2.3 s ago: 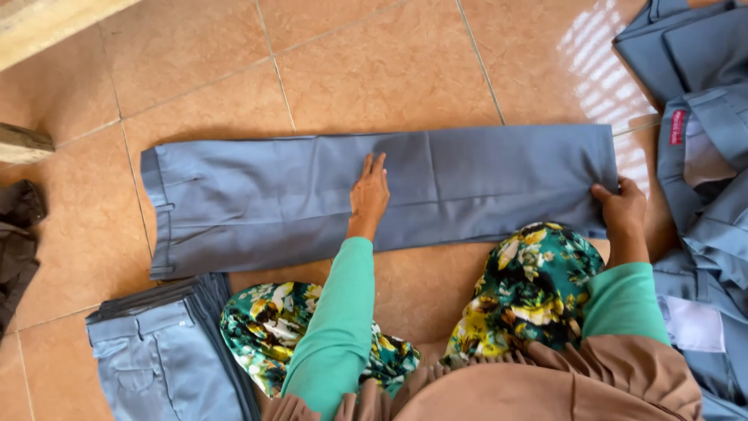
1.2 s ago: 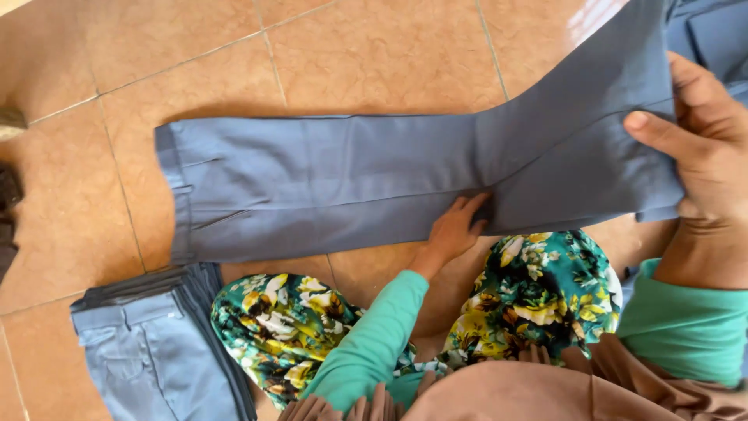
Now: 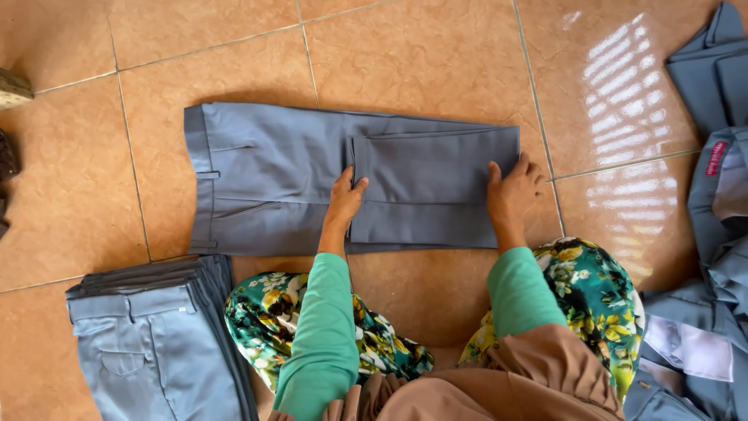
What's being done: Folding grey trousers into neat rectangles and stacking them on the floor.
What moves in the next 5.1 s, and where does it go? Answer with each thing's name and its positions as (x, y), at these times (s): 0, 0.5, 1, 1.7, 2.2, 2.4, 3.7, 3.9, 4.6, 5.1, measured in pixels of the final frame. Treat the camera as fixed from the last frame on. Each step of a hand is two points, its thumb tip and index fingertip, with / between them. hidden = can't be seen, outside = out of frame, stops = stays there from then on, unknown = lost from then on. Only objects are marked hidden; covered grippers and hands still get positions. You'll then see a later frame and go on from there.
grey trousers: (351, 181) (367, 184) (367, 184) (419, 215) (413, 218) (403, 210) (415, 199) stops
left hand: (365, 178)/(351, 165) (387, 183)/(371, 154) (398, 195)/(389, 171) (432, 271)/(430, 233) (327, 219)/(353, 213) (342, 221)/(331, 218) (395, 237)/(378, 213) (394, 237)/(377, 213) (393, 234)/(376, 212) (374, 243)/(336, 234)
right hand: (492, 163)/(520, 153) (500, 169)/(519, 148) (509, 177)/(526, 155) (566, 231)/(575, 200) (378, 268)/(380, 221) (429, 246)/(432, 223) (480, 203)/(504, 186) (408, 208)/(414, 179) (465, 222)/(482, 198) (479, 225)/(495, 198)

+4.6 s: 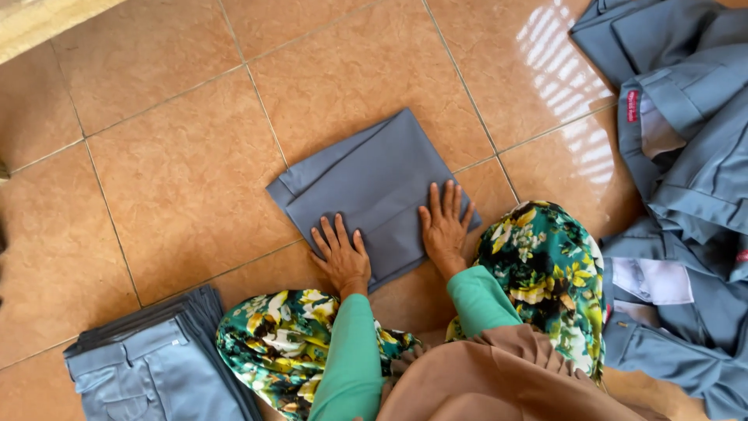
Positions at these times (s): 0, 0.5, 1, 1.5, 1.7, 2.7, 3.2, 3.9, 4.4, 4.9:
grey trousers: (374, 196) (374, 196) (379, 213) (331, 220) (355, 193) (369, 185) (370, 185) (363, 185) (366, 190) (356, 208)
left hand: (357, 234)/(337, 216) (345, 247)/(308, 246) (349, 256)/(327, 261) (323, 199)/(309, 195) (376, 221)/(370, 213) (314, 255)/(311, 257) (313, 258)/(312, 258) (306, 259)/(307, 258) (384, 272)/(385, 276) (379, 263)/(370, 267)
right hand: (419, 209)/(429, 185) (434, 210)/(443, 183) (430, 271)/(425, 214) (389, 257)/(392, 237) (407, 240)/(424, 212) (450, 242)/(454, 236) (450, 239)/(456, 235) (448, 244)/(453, 242) (439, 249)/(450, 245) (407, 231)/(407, 226)

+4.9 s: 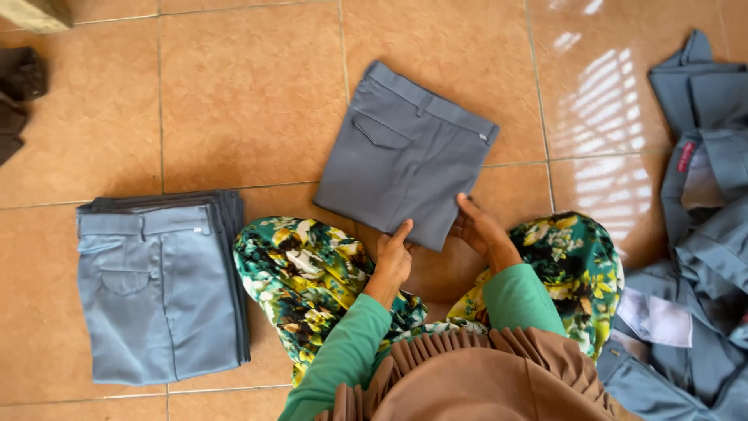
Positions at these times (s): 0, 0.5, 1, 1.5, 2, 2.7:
grey trousers: (407, 158) (388, 159) (125, 268) (171, 275) stops
left hand: (417, 211)/(400, 217) (341, 206)/(340, 194) (169, 356)/(147, 347) (193, 357)/(164, 374) (179, 249)/(146, 236) (215, 205)/(183, 185)
right hand: (456, 188)/(450, 190) (459, 109)/(462, 101) (178, 192)/(190, 162) (208, 222)/(218, 192) (185, 240)/(160, 220) (229, 198)/(212, 168)

